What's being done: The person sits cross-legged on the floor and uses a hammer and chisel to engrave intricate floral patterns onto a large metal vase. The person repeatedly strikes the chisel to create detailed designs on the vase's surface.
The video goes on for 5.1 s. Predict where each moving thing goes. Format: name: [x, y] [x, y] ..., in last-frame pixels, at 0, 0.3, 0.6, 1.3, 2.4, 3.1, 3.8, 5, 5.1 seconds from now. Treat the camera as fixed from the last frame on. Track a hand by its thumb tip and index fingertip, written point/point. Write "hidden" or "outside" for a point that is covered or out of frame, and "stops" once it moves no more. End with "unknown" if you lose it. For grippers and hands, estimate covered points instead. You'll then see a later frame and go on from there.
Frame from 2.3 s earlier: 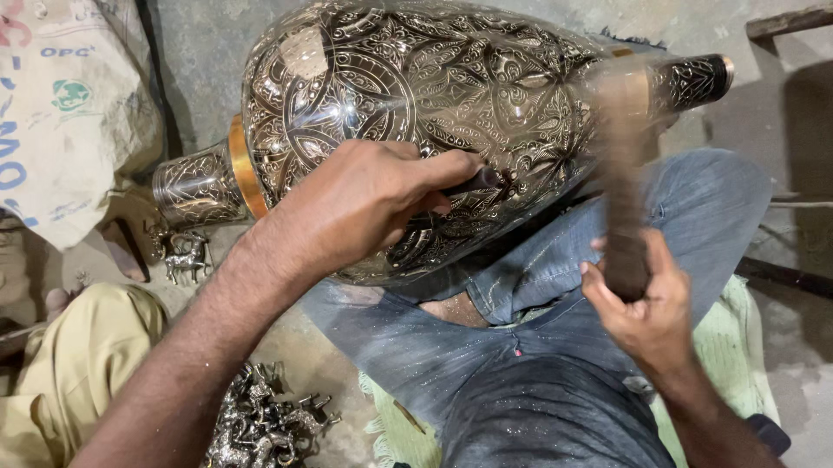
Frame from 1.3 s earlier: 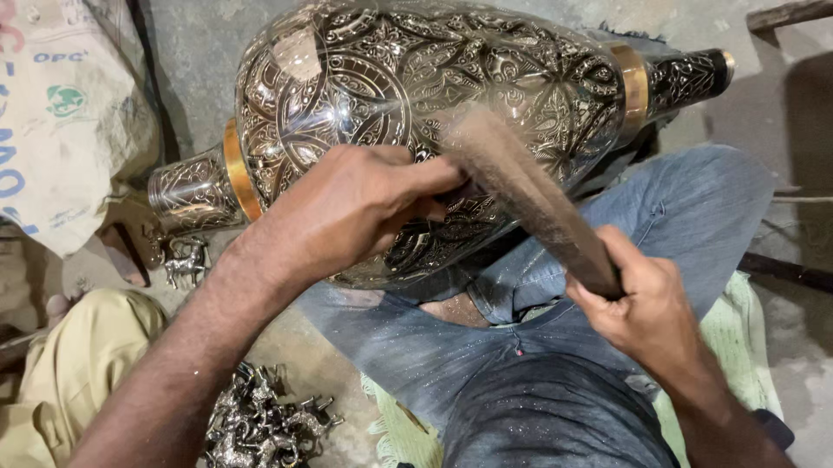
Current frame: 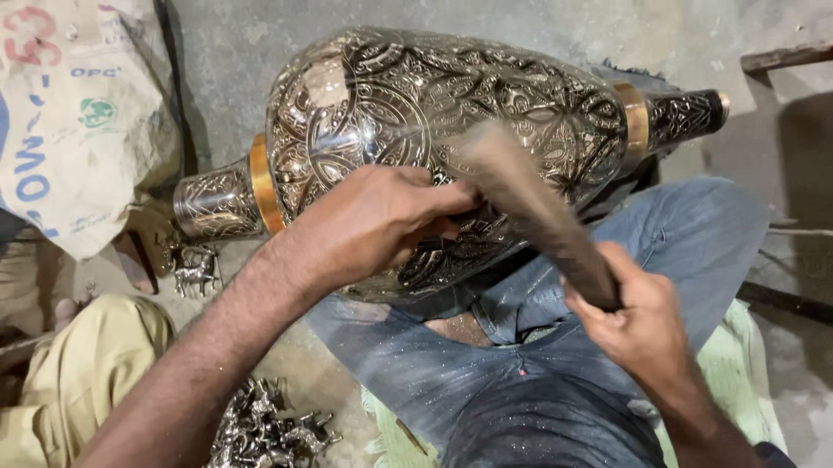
wooden mallet stick: [541, 216] [671, 211] [539, 218] [551, 215] [546, 226] [537, 213] [542, 207] [650, 169] [625, 173]
small dark metal chisel: [466, 212] [483, 211] [473, 213] [473, 210] hidden hidden [462, 203] stops
left hand: [451, 216]/[474, 210] [449, 217]/[479, 205] [457, 225]/[485, 204] [450, 208]/[485, 197] [448, 209]/[480, 201] [428, 204]/[470, 198] [432, 208]/[469, 201] [432, 205]/[471, 196] [418, 203]/[465, 197]
right hand: [561, 293]/[563, 282] [578, 287]/[580, 281] [570, 293]/[574, 297] [554, 286]/[563, 269] [566, 287]/[576, 271] [562, 286]/[575, 271] [564, 283]/[566, 267] [574, 256]/[589, 254] [558, 268]/[573, 266]

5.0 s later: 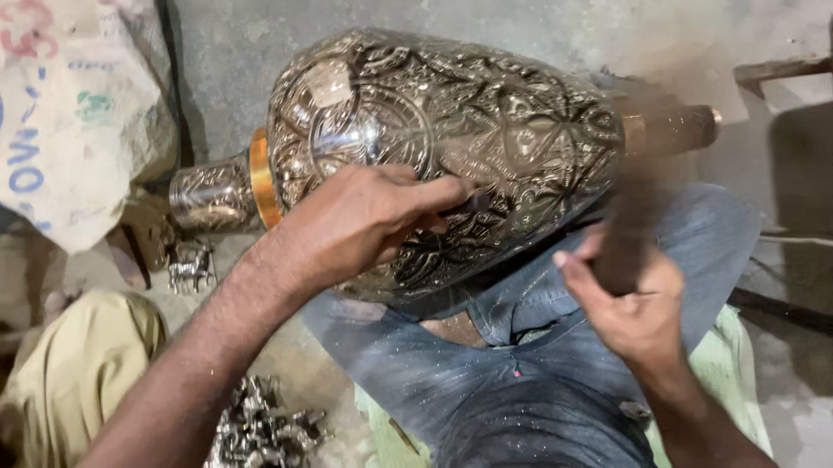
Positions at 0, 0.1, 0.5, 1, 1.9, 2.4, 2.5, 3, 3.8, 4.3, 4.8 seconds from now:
wooden mallet stick: [644, 175] [620, 180] [709, 174] [705, 175] [692, 155] [698, 159] [517, 187] [514, 185] [568, 167] [574, 170] [569, 180]
small dark metal chisel: [465, 204] [463, 202] [463, 204] [462, 199] [461, 196] [460, 195] [452, 198] [452, 200] [482, 193] [489, 186] [476, 189]
left hand: [430, 206]/[469, 199] [415, 204]/[462, 199] [423, 204]/[458, 198] [429, 203]/[460, 193] [421, 193]/[456, 194] [424, 197]/[457, 191] [437, 207]/[455, 197] [425, 202]/[456, 195] [452, 190]/[493, 183] [459, 180]/[506, 170] [442, 185]/[475, 182]
right hand: [568, 260]/[583, 259] [553, 272]/[567, 270] [577, 255]/[600, 246] [560, 257]/[579, 251] [582, 243]/[602, 241] [576, 242]/[596, 233] [558, 272]/[565, 253] [553, 268]/[563, 243] [573, 239]/[588, 226] [587, 237]/[599, 226] [581, 239]/[598, 234]

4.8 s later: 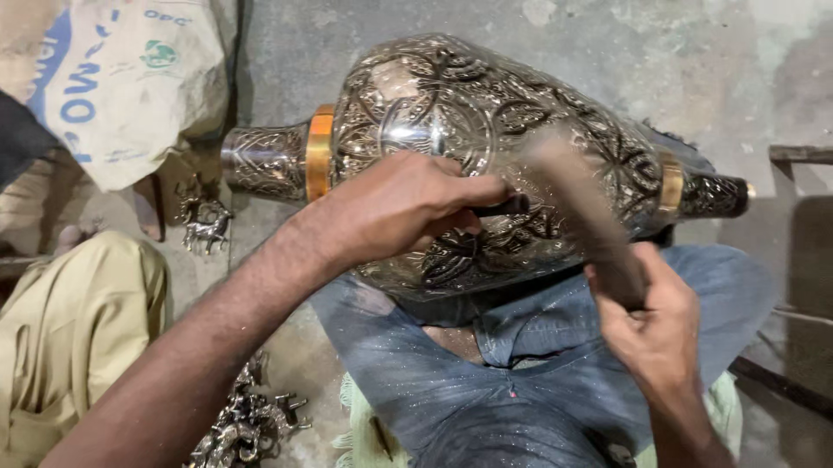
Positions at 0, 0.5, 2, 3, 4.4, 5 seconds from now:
wooden mallet stick: [588, 218] [576, 226] [720, 228] [561, 251] [617, 286] [636, 281]
small dark metal chisel: [502, 207] [496, 208] [422, 109] [518, 242] [507, 239] [499, 244]
left hand: [471, 196]/[503, 200] [468, 205]/[502, 201] [415, 139]/[431, 95] [477, 208]/[525, 225] [464, 219]/[522, 225] [462, 234]/[497, 234]
right hand: [590, 278]/[607, 276] [593, 286]/[607, 270] [620, 333]/[645, 281] [552, 333]/[570, 308] [535, 334]/[550, 335] [547, 326]/[565, 324]

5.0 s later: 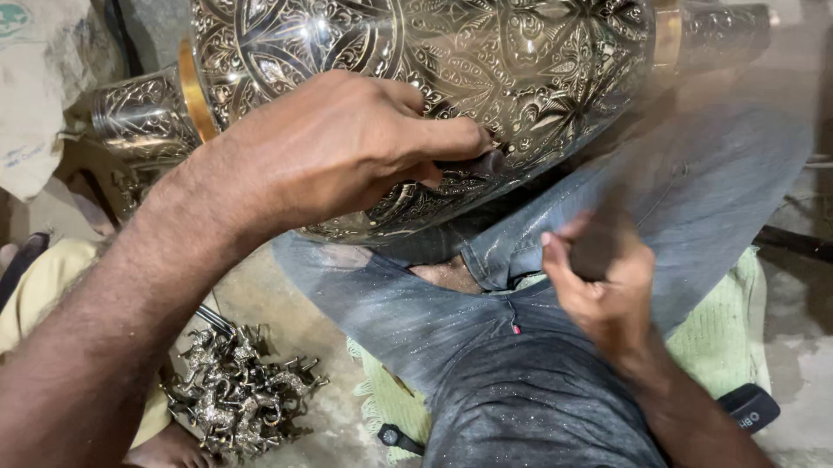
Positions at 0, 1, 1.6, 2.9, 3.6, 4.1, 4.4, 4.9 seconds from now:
wooden mallet stick: [638, 169] [656, 154] [579, 132] [650, 159] [719, 170] [713, 163] [515, 152] [519, 160]
small dark metal chisel: [474, 162] [460, 153] [465, 155] [466, 156] [461, 153] [460, 150] [444, 150] [384, 148]
left hand: [430, 161]/[469, 151] [422, 138]/[462, 142] [425, 154]/[464, 152] [422, 165]/[443, 157] [426, 165]/[444, 150] [425, 138]/[455, 138] stops
right hand: [546, 239]/[565, 232] [543, 243]/[552, 232] [533, 228]/[549, 222] [529, 234]/[547, 235] [551, 229]/[586, 220] [549, 227]/[581, 217] [530, 248]/[542, 239] [548, 244]/[560, 234]

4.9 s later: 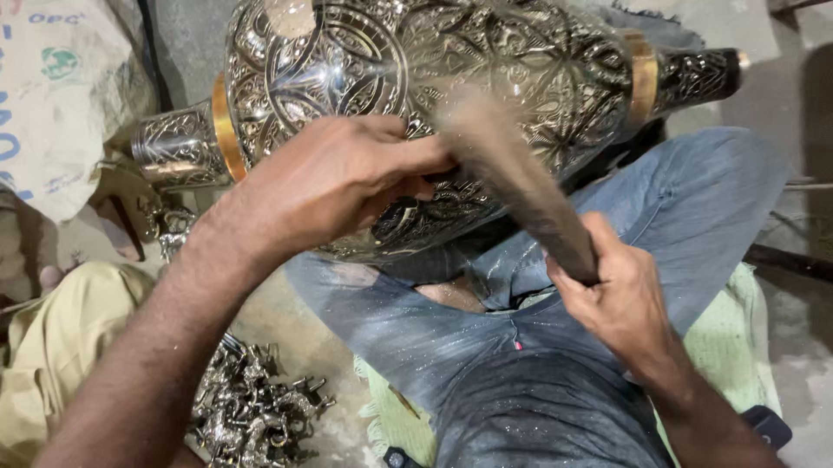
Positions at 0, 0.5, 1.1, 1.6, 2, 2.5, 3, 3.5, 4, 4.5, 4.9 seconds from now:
wooden mallet stick: [521, 185] [553, 128] [415, 148] [392, 171] [383, 184] [357, 132] [321, 178] [370, 181] [403, 109] [344, 201] [349, 232]
small dark metal chisel: [392, 174] [330, 173] hidden hidden hidden [357, 212] [357, 208] [358, 204] [358, 199] [350, 193] [344, 189]
left hand: [429, 167]/[457, 167] [364, 162]/[330, 152] [375, 191]/[360, 181] [383, 213]/[376, 190] [384, 206]/[382, 201] [389, 198]/[361, 192] [373, 222]/[372, 232] [378, 207]/[359, 194] [392, 187]/[377, 178] [378, 226]/[387, 226] [388, 198]/[365, 196]
right hand: [551, 265]/[562, 255] [611, 191]/[625, 138] [629, 132]/[593, 64] [608, 144]/[552, 80] [582, 152]/[535, 95] [600, 116]/[568, 68] [591, 142]/[548, 74] [526, 132]/[513, 89] [593, 104]/[567, 58] [584, 153]/[548, 92] [574, 186]/[517, 114]

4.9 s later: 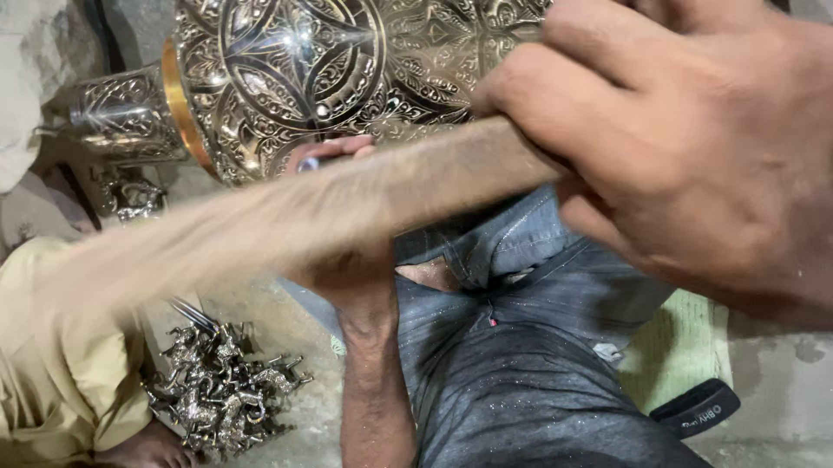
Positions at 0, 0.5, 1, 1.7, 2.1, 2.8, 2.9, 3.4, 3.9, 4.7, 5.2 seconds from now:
large engraved metal vase: [391, 73] [391, 73] [391, 73] [391, 73] [391, 73] [391, 73] [391, 73] [391, 73] [418, 82] [421, 100] [419, 93]
wooden mallet stick: [312, 218] [372, 116] [331, 217] [307, 231] [420, 102] [564, 250] [564, 272] [526, 286] stops
small dark metal chisel: [316, 164] [314, 168] hidden hidden [298, 167] [279, 264] [292, 244] [293, 236] [197, 190] [167, 155] [142, 124]
left hand: [364, 174]/[339, 172] [343, 180]/[318, 164] [353, 197]/[351, 216] [361, 183]/[349, 165] [326, 172]/[317, 159] [293, 247]/[276, 243] [305, 230]/[293, 221] [301, 227]/[292, 218] [137, 131]/[177, 145] [100, 77]/[150, 60] [90, 48]/[145, 21]
right hand: [553, 169]/[498, 90] [566, 92]/[556, 62] [566, 142]/[548, 95] [523, 131]/[504, 109] [584, 129]/[564, 73] [601, 266]/[597, 222] [601, 284]/[597, 236] [623, 249]/[606, 236] outside outside/[689, 25] outside/[692, 17]

